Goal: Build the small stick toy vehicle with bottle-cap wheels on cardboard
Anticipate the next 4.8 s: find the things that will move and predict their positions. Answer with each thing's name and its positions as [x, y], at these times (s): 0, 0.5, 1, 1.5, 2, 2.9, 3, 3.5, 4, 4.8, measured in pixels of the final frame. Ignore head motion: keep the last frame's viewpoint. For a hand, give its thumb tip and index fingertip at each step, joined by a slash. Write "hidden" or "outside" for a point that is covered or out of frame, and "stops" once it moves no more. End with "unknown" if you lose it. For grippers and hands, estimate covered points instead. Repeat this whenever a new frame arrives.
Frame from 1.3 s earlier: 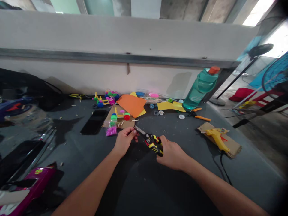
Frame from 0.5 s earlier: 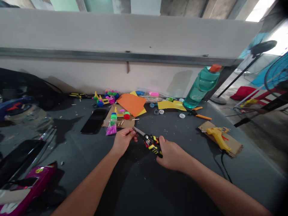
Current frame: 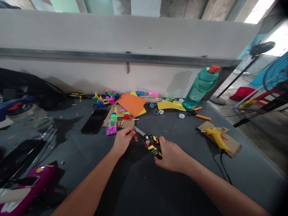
black and yellow snips: [151, 143] [151, 143] [158, 134] [153, 138] [153, 139] [152, 140] [152, 140] [152, 141] [153, 141] [155, 137]
right hand: [157, 157]/[159, 146] [158, 156]/[159, 147] [163, 148]/[161, 137] [161, 148]/[158, 137] [161, 150]/[158, 138] [161, 150]/[159, 141] [161, 150]/[159, 140] [161, 151]/[160, 143] [161, 152]/[159, 142] [162, 149]/[162, 140]

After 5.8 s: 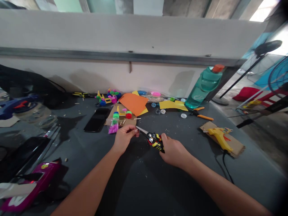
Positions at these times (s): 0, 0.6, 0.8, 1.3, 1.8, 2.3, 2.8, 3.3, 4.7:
black and yellow snips: [154, 140] [167, 127] [169, 126] [169, 126] [169, 126] [169, 126] [169, 126] [169, 131] [154, 139]
short wooden stick: hidden [143, 130] [148, 133] [152, 139] [157, 135] [155, 136] [148, 132] [141, 127] hidden
left hand: [138, 130]/[137, 130] [144, 131]/[145, 133] [149, 135]/[149, 137] [153, 139]/[152, 143] [145, 132]/[144, 139] [152, 138]/[155, 134] [149, 134]/[151, 134] [142, 129]/[142, 127] [137, 129]/[138, 130]
right hand: [162, 151]/[161, 143] [166, 132]/[170, 122] [158, 137]/[155, 130] [154, 140]/[153, 139] [159, 134]/[158, 134] [158, 135]/[157, 135] [158, 136]/[158, 133] [175, 141]/[176, 130] [164, 151]/[161, 142]

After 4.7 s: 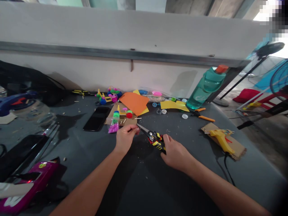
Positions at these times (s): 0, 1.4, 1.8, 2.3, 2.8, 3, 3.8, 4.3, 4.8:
black and yellow snips: [155, 140] [159, 135] [157, 136] [156, 140] [154, 141] [154, 142] [154, 140] [158, 135] [165, 128]
short wooden stick: hidden [139, 126] hidden hidden hidden hidden hidden [140, 128] [150, 136]
left hand: [138, 129]/[138, 130] [140, 128]/[140, 127] [139, 127]/[139, 125] [138, 127]/[139, 126] [138, 128]/[139, 127] [138, 128]/[139, 127] [137, 127]/[139, 126] [140, 127]/[140, 128] [151, 135]/[151, 139]
right hand: [165, 152]/[162, 142] [165, 148]/[165, 138] [164, 150]/[163, 139] [163, 152]/[162, 140] [164, 154]/[162, 144] [163, 154]/[162, 144] [162, 152]/[162, 142] [164, 146]/[165, 136] [159, 141]/[156, 134]

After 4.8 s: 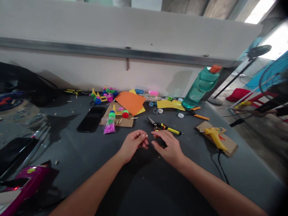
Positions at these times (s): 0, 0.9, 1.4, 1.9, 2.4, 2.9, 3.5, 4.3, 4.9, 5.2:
short wooden stick: [146, 136] [150, 141] [152, 140] [152, 142] [153, 142] [148, 143] [145, 130] [143, 130] [142, 131] [141, 133]
short wooden stick: [121, 121] [121, 121] hidden hidden hidden hidden [143, 133] [120, 119] hidden hidden
short wooden stick: [117, 122] [117, 122] hidden hidden hidden hidden hidden hidden hidden [134, 127]
left hand: [147, 135]/[147, 139] [151, 137]/[150, 146] [127, 127]/[129, 126] [118, 126]/[121, 124] [122, 124]/[121, 124] [133, 131]/[134, 129] [145, 133]/[145, 133] [121, 120]/[122, 119] [122, 122]/[121, 123] [132, 127]/[134, 128]
right hand: [155, 141]/[152, 133] [153, 142]/[152, 141] [156, 139]/[156, 140] [155, 141]/[154, 142] [155, 142]/[154, 143] [150, 141]/[149, 143] [145, 132]/[143, 131] [145, 130]/[146, 130] [144, 131]/[145, 131] [143, 132]/[142, 133]

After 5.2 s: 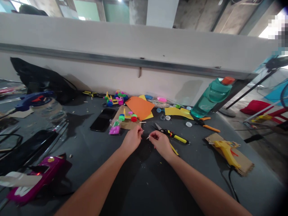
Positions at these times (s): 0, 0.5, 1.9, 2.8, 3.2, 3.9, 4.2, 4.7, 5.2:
short wooden stick: [148, 137] [150, 135] [151, 135] [153, 134] [155, 133] [153, 136] stops
short wooden stick: [143, 131] [148, 132] [149, 135] [148, 136] [149, 136] stops
left hand: [140, 131]/[142, 132] [147, 133]/[148, 135] [150, 136]/[149, 139] [133, 126]/[132, 125] [147, 138]/[146, 138] [149, 137]/[149, 139] [149, 135]/[150, 139] [149, 133]/[150, 140] [149, 135]/[149, 142]
right hand: [150, 137]/[150, 137] [152, 134]/[151, 133] [151, 136]/[151, 134] [155, 133]/[154, 133] [158, 131]/[157, 132] [154, 135]/[153, 136] [155, 134]/[155, 133] [153, 135]/[154, 133] [153, 136]/[153, 132]

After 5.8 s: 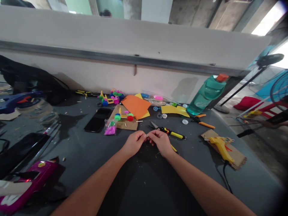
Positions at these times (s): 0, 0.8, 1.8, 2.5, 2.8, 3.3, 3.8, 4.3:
yellow hot glue gun: [221, 147] [221, 147] [221, 147] [216, 140] [218, 142] [193, 124] [165, 125] [164, 127]
short wooden stick: [147, 136] [147, 136] [146, 134] [145, 130] [144, 129] [143, 129] [147, 131] [150, 136]
short wooden stick: hidden hidden hidden [145, 133] [144, 132] [142, 132] [146, 134] [151, 139]
left hand: [146, 135]/[145, 141] [146, 135]/[146, 140] [143, 134]/[144, 140] [143, 132]/[143, 135] [142, 131]/[142, 134] [140, 130]/[142, 134] [143, 132]/[145, 138] [148, 137]/[148, 143]
right hand: [149, 134]/[148, 136] [150, 134]/[149, 137] [148, 134]/[147, 138] [211, 138]/[220, 138] [216, 145]/[224, 149] [186, 130]/[183, 123] [156, 131]/[159, 127] [153, 134]/[157, 128]

